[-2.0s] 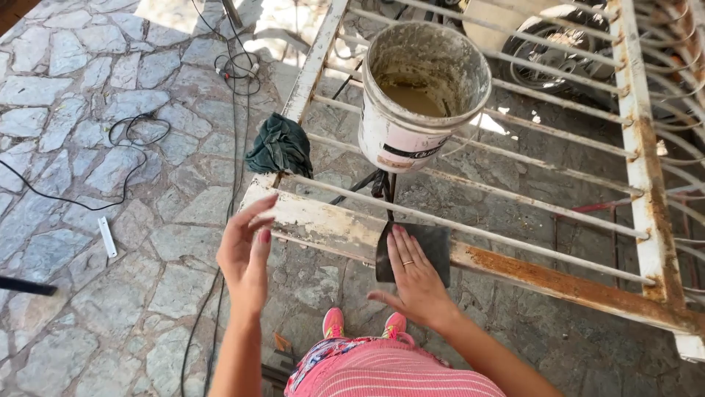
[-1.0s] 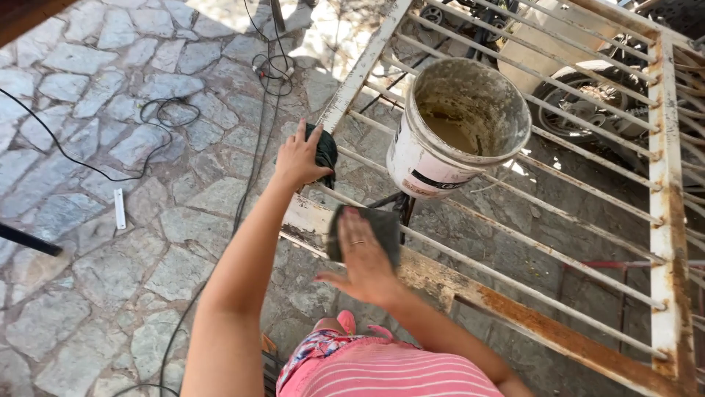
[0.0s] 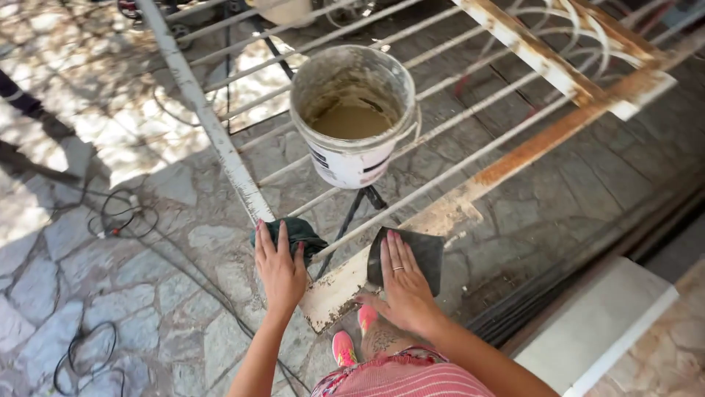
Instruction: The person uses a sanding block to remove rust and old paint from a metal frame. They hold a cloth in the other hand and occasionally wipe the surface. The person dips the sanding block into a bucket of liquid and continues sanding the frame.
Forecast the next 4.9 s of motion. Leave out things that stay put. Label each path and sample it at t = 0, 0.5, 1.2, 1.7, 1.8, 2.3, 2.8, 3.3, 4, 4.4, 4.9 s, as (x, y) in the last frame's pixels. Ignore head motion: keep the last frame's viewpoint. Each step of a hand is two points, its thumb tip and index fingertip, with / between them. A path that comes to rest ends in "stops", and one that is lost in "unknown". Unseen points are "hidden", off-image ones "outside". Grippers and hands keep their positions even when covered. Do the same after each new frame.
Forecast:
dark gray sandpaper sheet: (408, 260) (433, 266) (422, 239) (397, 264) (413, 259) (436, 247) (445, 236) (467, 211) (475, 206) (547, 227) (581, 237)
dark green cloth: (290, 239) (296, 238) (291, 240) (288, 233) (287, 228) (290, 257) (276, 288) (304, 286) (331, 272) (279, 318) (372, 244)
left hand: (297, 246)/(282, 223) (302, 245)/(286, 223) (319, 256)/(318, 231) (323, 238)/(316, 220) (321, 234)/(318, 228) (285, 266)/(284, 251) (269, 300)/(266, 281) (335, 310)/(335, 273) (387, 274)/(380, 240) (273, 324)/(279, 317) (386, 284)/(376, 233)
right hand: (358, 297)/(384, 240) (374, 294)/(409, 242) (367, 229)/(415, 206) (335, 266)/(385, 237) (357, 249)/(406, 228) (385, 248)/(425, 218) (397, 245)/(428, 208) (420, 216)/(456, 186) (474, 201)/(464, 208) (583, 210)/(573, 220) (632, 229)/(624, 238)

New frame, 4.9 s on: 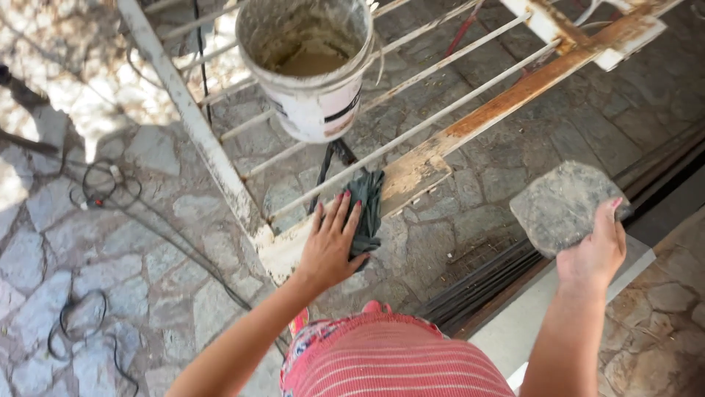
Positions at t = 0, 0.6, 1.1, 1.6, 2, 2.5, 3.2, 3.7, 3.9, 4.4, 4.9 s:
dark gray sandpaper sheet: (567, 206) (614, 242) (593, 250) (608, 275) (606, 272) (591, 285) (540, 250) (548, 255) (560, 265) (550, 259) (559, 253)
dark green cloth: (355, 215) (444, 157) (338, 218) (435, 166) (365, 207) (441, 166) (282, 271) (364, 257) (348, 240) (346, 235) (410, 192)
left hand: (370, 255)/(359, 204) (466, 170)/(452, 137) (361, 233)/(343, 199) (459, 173)/(439, 142) (384, 224)/(361, 193) (461, 169)/(441, 142) (232, 286)/(215, 277) (303, 210)/(346, 174) (298, 208)/(309, 169) (368, 282)/(364, 218) (423, 214)/(422, 185)
right hand: (617, 196)/(610, 206) (668, 245)/(664, 264) (649, 249)/(629, 265) (661, 282)/(647, 323) (659, 272)/(637, 301) (651, 294)/(631, 313) (589, 244)/(577, 246) (599, 250)/(596, 278) (611, 266)/(618, 322) (595, 265)/(590, 299) (602, 253)/(601, 268)

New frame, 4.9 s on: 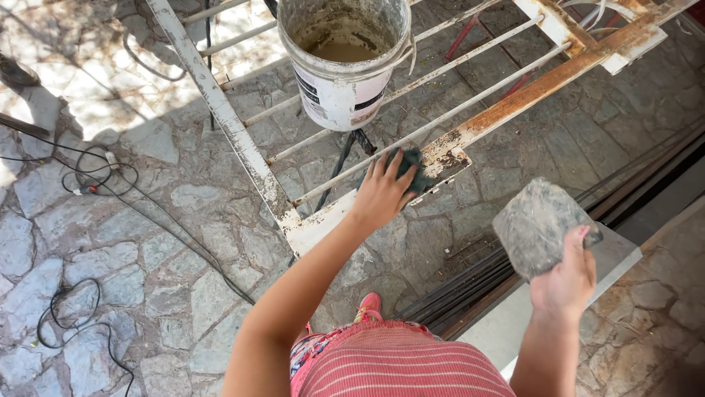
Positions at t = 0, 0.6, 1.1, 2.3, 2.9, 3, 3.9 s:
dark gray sandpaper sheet: (543, 227) (416, 191) (352, 230) (390, 206) (433, 180) (403, 199) (417, 191)
dark green cloth: (403, 172) (270, 146) (281, 143) stops
left hand: (416, 194)/(415, 166) (284, 153)/(266, 135) (301, 150)/(284, 132) stops
right hand: (583, 224)/(581, 242) (356, 215)/(392, 170) (293, 287)/(323, 219) (339, 233)/(364, 191) (375, 176)/(420, 153) (345, 223)/(380, 182) (387, 176)/(433, 161)

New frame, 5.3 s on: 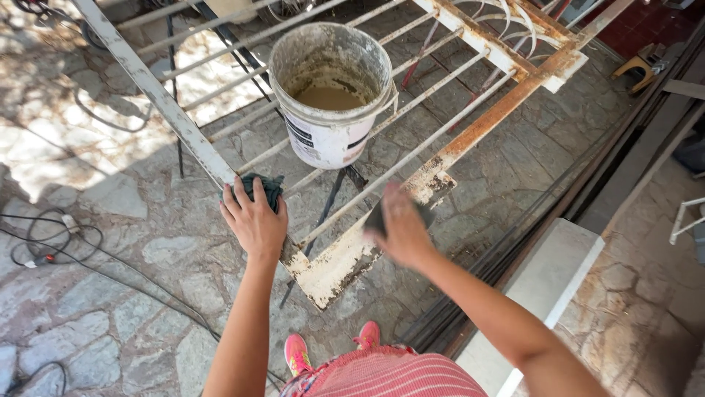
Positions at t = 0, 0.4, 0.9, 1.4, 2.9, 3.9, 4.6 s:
dark gray sandpaper sheet: (399, 219) (404, 217) (400, 234) (401, 228) (390, 221) (419, 190) (414, 211)
right hand: (358, 227)/(382, 187) (367, 231)/(387, 189) (360, 258)/(381, 207) (367, 245)/(383, 198) (348, 242)/(370, 193) (382, 175)/(425, 162) (375, 202)/(414, 180)

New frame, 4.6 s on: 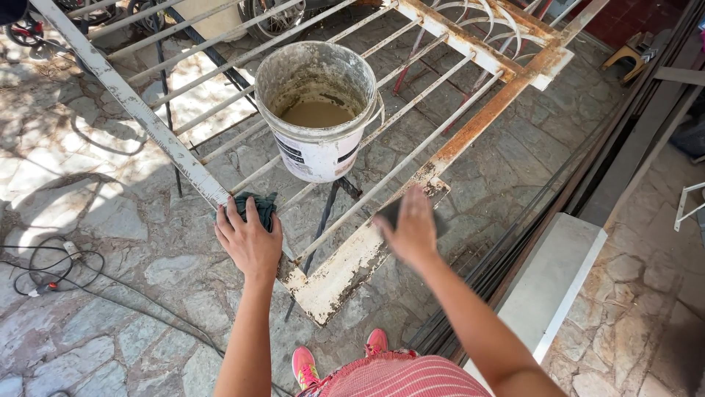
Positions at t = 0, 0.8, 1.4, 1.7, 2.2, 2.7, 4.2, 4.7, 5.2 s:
dark gray sandpaper sheet: (411, 219) (392, 236) (402, 213) (405, 211) (395, 234) (403, 229) (407, 234) (426, 210) (424, 208)
right hand: (371, 214)/(409, 189) (350, 248)/(381, 207) (372, 223)/(391, 184) (368, 222)/(392, 182) (357, 252)/(376, 206) (366, 240)/(390, 200) (370, 259)/(384, 208) (385, 222)/(413, 179) (385, 220)/(408, 182)

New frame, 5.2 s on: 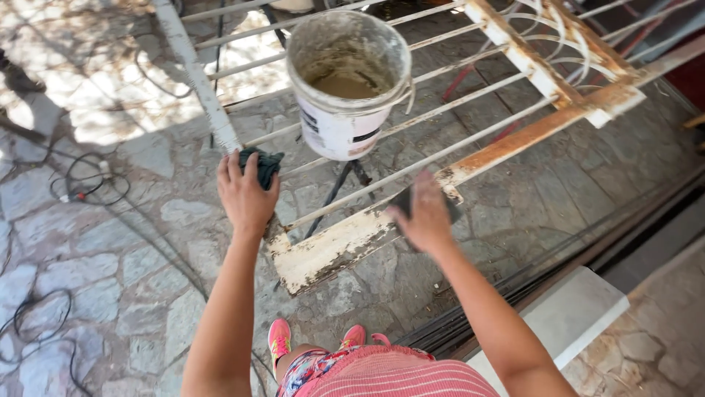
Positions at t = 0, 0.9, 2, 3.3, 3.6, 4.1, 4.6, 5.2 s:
dark gray sandpaper sheet: (425, 206) (419, 213) (431, 212) (415, 214) (420, 221) (422, 217) (432, 219) (419, 225)
right hand: (382, 206)/(417, 176) (379, 209)/(413, 179) (403, 201)/(439, 181) (386, 197)/(429, 187) (392, 200)/(432, 191) (390, 196)/(434, 186) (400, 202)/(439, 186) (378, 220)/(416, 188)

